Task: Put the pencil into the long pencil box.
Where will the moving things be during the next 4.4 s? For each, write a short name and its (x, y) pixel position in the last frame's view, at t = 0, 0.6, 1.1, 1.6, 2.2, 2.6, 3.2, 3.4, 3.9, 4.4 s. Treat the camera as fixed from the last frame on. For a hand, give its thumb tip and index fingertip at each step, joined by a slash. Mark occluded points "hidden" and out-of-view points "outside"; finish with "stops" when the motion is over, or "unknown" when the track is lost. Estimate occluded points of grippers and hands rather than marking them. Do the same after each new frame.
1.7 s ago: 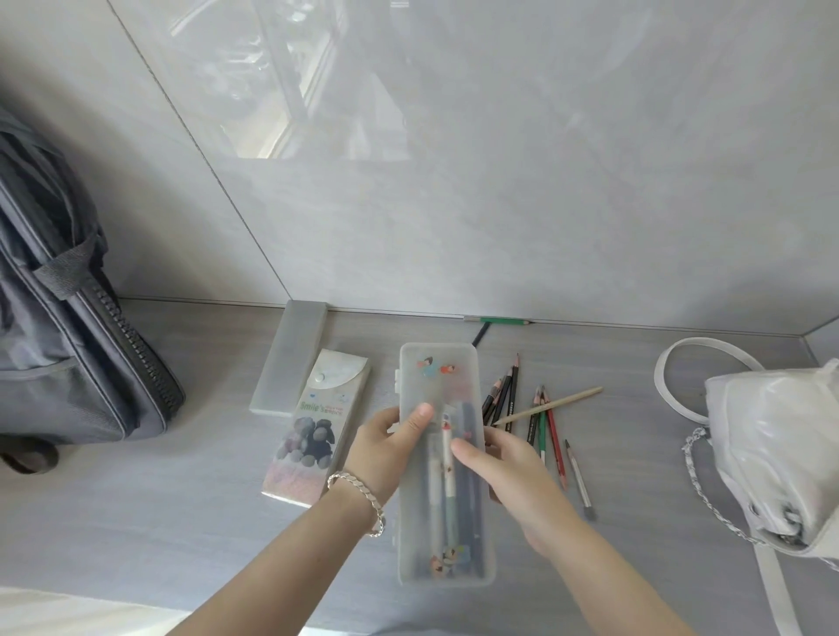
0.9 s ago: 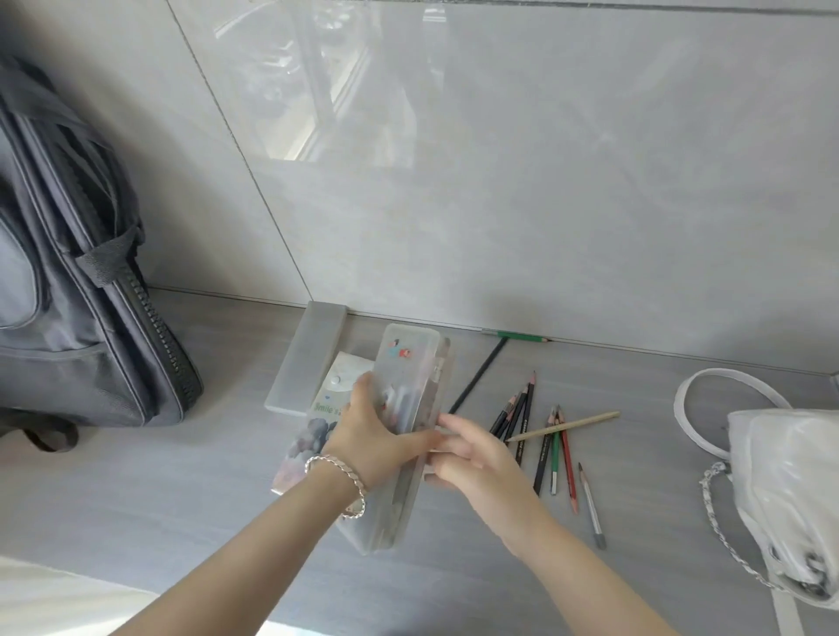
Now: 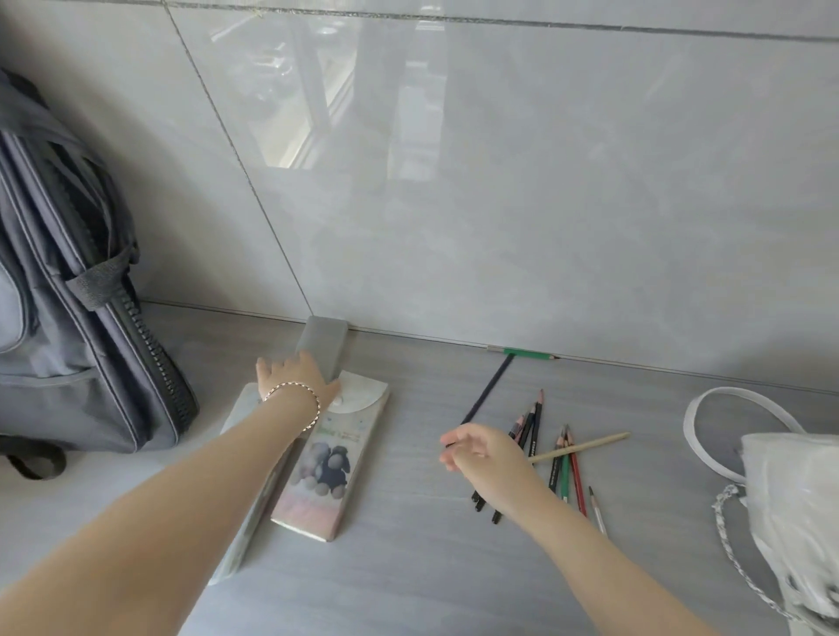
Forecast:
long frosted pencil box: (319, 351) (337, 329) (535, 462) (502, 494) (500, 499) (496, 508) (518, 484) (509, 480) (481, 451) (462, 460)
tan wooden pencil: (578, 447) (578, 447) (578, 447) (578, 447) (578, 447) (595, 450) (535, 488) (509, 490) (483, 445) (482, 485)
short white pencil: (598, 513) (598, 513) hidden hidden hidden (602, 426) (524, 474) (508, 477) (491, 494) (471, 515)
bunch of long black pencils: (535, 426) (535, 426) (535, 426) (535, 426) (535, 426) (535, 426) (535, 426) (535, 426) (535, 426) (510, 459)
left hand: (335, 380)/(301, 364) (355, 366)/(316, 317) (533, 487)/(520, 416) (461, 449)/(465, 443) (464, 456)/(457, 449) (459, 462)/(455, 464) (487, 447)/(466, 431) (483, 447)/(457, 426) (455, 434)/(440, 417) (423, 451)/(418, 422)
right hand: (456, 448)/(436, 441) (461, 430)/(447, 421) (536, 383)/(505, 416) (534, 455)/(506, 463) (592, 462)/(602, 466) (588, 427)/(581, 431) (475, 455)/(482, 498) (463, 458)/(484, 445) (460, 496)/(451, 469) (515, 434)/(527, 457)

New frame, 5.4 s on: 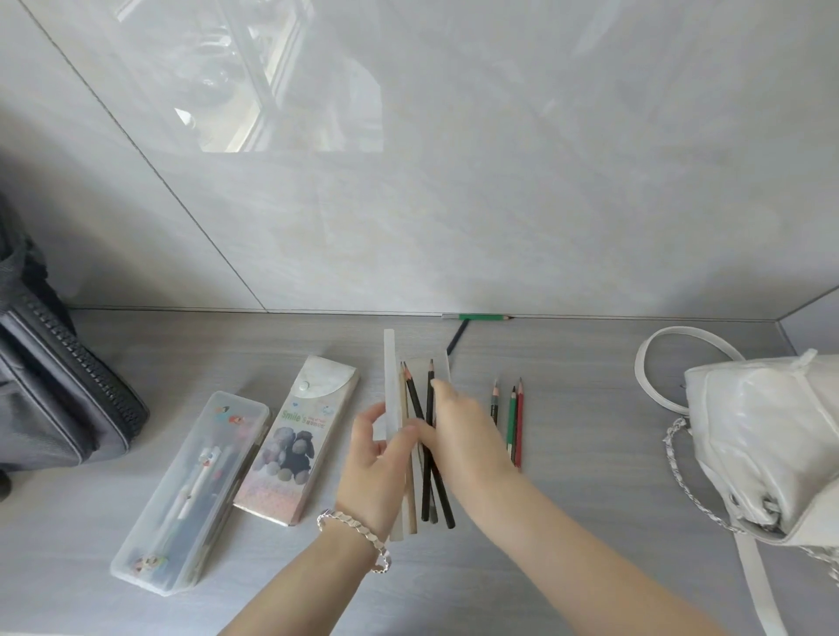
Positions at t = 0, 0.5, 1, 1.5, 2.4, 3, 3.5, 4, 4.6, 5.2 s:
long frosted pencil box: (417, 433) (398, 430) (406, 434) (404, 431) (372, 383) (360, 393) (391, 388) (390, 374) (393, 387) (404, 394)
bunch of long black pencils: (430, 446) (403, 439) stops
bunch of red, green and black pencils: (511, 422) (505, 427) (496, 426) (423, 437) (427, 476) stops
pair of capped black pencils: (478, 410) (478, 410) (478, 410) (453, 412) (424, 414) (441, 413) (407, 412) (423, 369) (396, 459) (396, 459)
left hand: (415, 417)/(402, 398) (385, 416)/(372, 392) (393, 419)/(374, 393) (401, 416)/(379, 395) (368, 371)/(355, 353) (346, 382)/(333, 359) (384, 392)/(369, 364) (380, 402)/(362, 356) (373, 387)/(364, 359) (394, 389)/(383, 363)
right hand: (410, 408)/(428, 384) (499, 417)/(522, 414) (485, 409)/(494, 411) (415, 432)/(431, 384) (432, 377)/(446, 391) (441, 397)/(447, 399) (403, 392)/(403, 388) (416, 362)/(418, 357) (408, 350)/(424, 323) (423, 406)/(433, 375)

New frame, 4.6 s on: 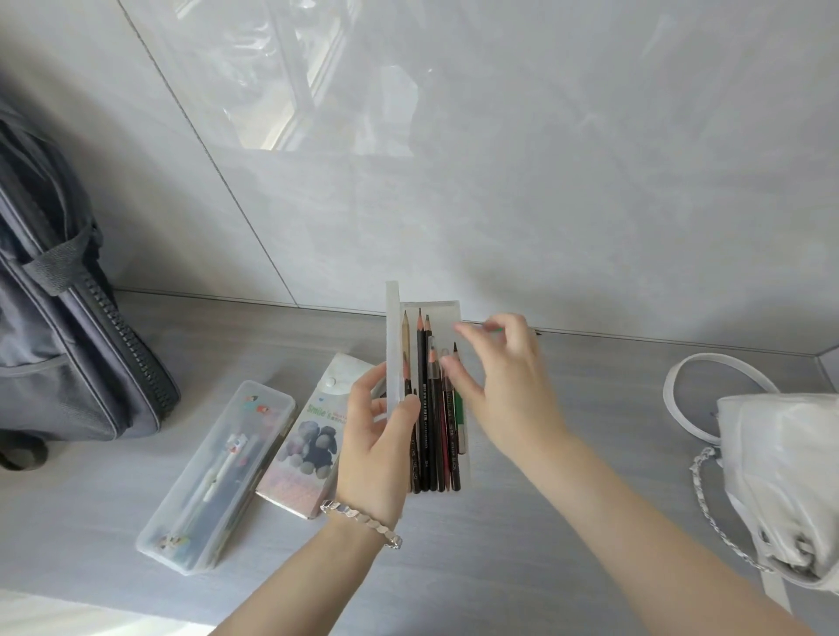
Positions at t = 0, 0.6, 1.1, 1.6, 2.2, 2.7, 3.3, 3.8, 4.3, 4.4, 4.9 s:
long frosted pencil box: (427, 391) (441, 398) (429, 375) (370, 325) (341, 342) (368, 393) (448, 444) (448, 447) (448, 447) (455, 447) (453, 430)
green pencil with clear cap: (510, 328) (510, 328) (510, 328) (477, 350) (442, 374) (448, 422) (468, 459) (510, 446) (472, 470) (472, 470) hidden
long dark navy pencil: (477, 359) (477, 359) (477, 359) (477, 359) (425, 362) (454, 389) (452, 436) (451, 440) (451, 440) (451, 440) hidden
left hand: (407, 389)/(401, 361) (428, 393)/(422, 366) (410, 377)/(405, 353) (370, 335)/(351, 318) (338, 353)/(324, 333) (366, 387)/(358, 366) (435, 426)/(423, 395) (435, 429)/(420, 394) (428, 426)/(423, 393) (428, 426)/(426, 394) (460, 441)/(420, 385)
right hand: (443, 356)/(459, 330) (450, 412)/(463, 382) (419, 399)/(432, 357) (504, 339)/(493, 317) (440, 384)/(420, 371) (469, 413)/(451, 420) (468, 458)/(446, 442) (501, 439)/(475, 417) (473, 447)/(456, 404) (470, 433)/(487, 384) (457, 424)/(440, 449)

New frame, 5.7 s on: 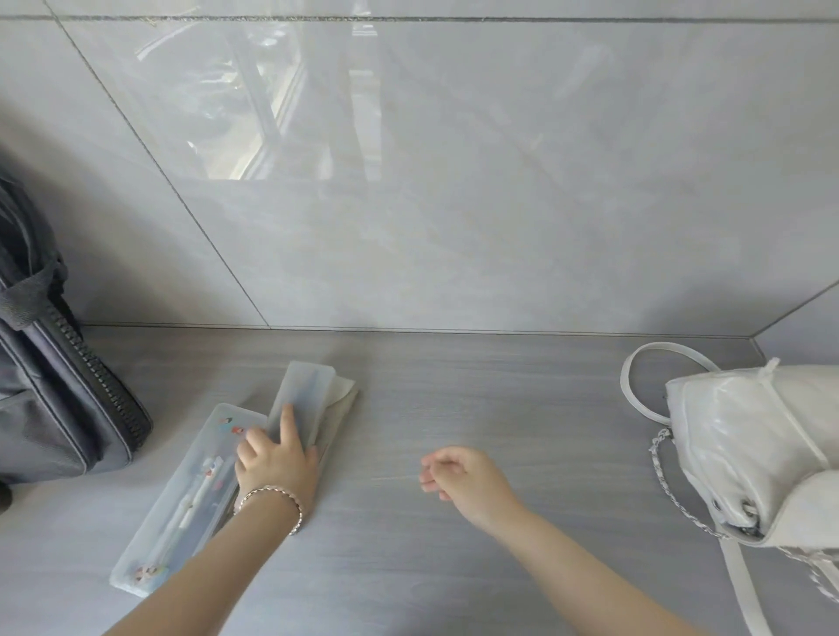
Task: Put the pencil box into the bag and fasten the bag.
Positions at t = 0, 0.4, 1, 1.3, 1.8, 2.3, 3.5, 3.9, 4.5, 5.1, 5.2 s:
white quilted backpack: (760, 452) (760, 452) (722, 436) (623, 427) (469, 432) (474, 453) (481, 417) (483, 415) (484, 441) (486, 426) (491, 421)
left hand: (314, 446)/(283, 406) (479, 457)/(473, 432) (627, 473)/(619, 454) (661, 460)/(646, 425) (447, 430)/(424, 456) (450, 458)/(441, 472) (454, 416)/(464, 401) (463, 427)/(460, 412) (436, 449)/(451, 431) (475, 373)/(435, 397) (485, 350)/(446, 371)
right hand: (433, 466)/(418, 469) (535, 440)/(517, 437) (825, 503)/(807, 462) (668, 469)/(667, 434) (476, 446)/(483, 430) (489, 476)/(484, 491) (514, 595)/(519, 579) (480, 408)/(517, 411) (544, 287)/(568, 291) (486, 515)/(488, 467) (517, 514)/(519, 486)

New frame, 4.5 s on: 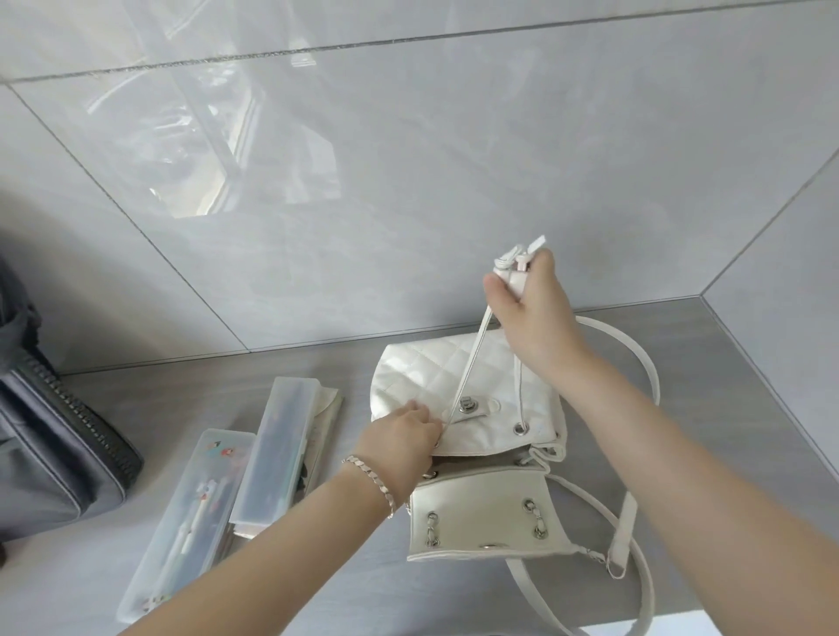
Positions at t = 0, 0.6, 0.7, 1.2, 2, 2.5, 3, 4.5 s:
transparent pencil box with stickers: (187, 519) (187, 519) (187, 519) (187, 519) (199, 523) (230, 407) (457, 378) (437, 457)
white quilted backpack: (468, 426) (468, 410) (472, 405) (458, 423) (454, 444) (452, 448) (462, 481) (483, 463)
left hand: (420, 436)/(433, 418) (443, 357)/(408, 383) (448, 333)/(415, 358) (412, 320)/(381, 341) (238, 499)/(222, 454) (294, 386)/(245, 306) (446, 393)/(426, 365) (377, 450)/(416, 386)
right hand: (490, 267)/(511, 267) (473, 490)/(470, 445) (502, 483)/(499, 456) (481, 464)/(488, 460) (438, 381)/(431, 377) (409, 363)/(408, 381) (448, 349)/(462, 319) (479, 450)/(433, 442)

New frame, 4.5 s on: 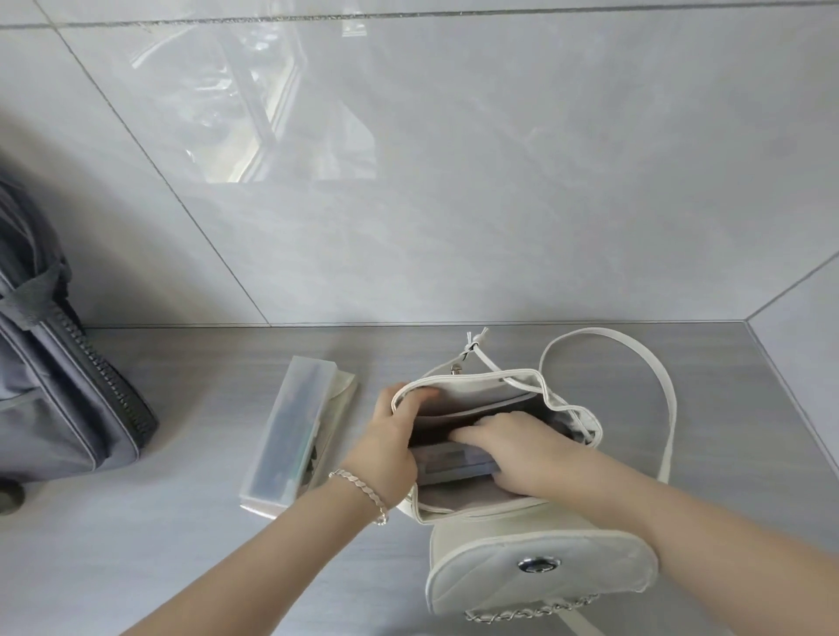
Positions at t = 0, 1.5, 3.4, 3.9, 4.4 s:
long frosted pencil box: (288, 430) (481, 407) (461, 428) stops
bear-print pencil case: (325, 433) (325, 433) (325, 433) (325, 433) (316, 395)
white quilted backpack: (498, 472) (520, 513) (510, 490) (501, 489) (501, 489)
left hand: (390, 445)/(437, 384) (508, 440)/(455, 355) (396, 453)/(443, 390) (397, 446)/(421, 427) (335, 421)/(298, 374)
right hand: (494, 457)/(447, 442) (457, 372)/(446, 374) (513, 430)/(512, 426) (478, 422)/(476, 399) (549, 420)/(531, 393)

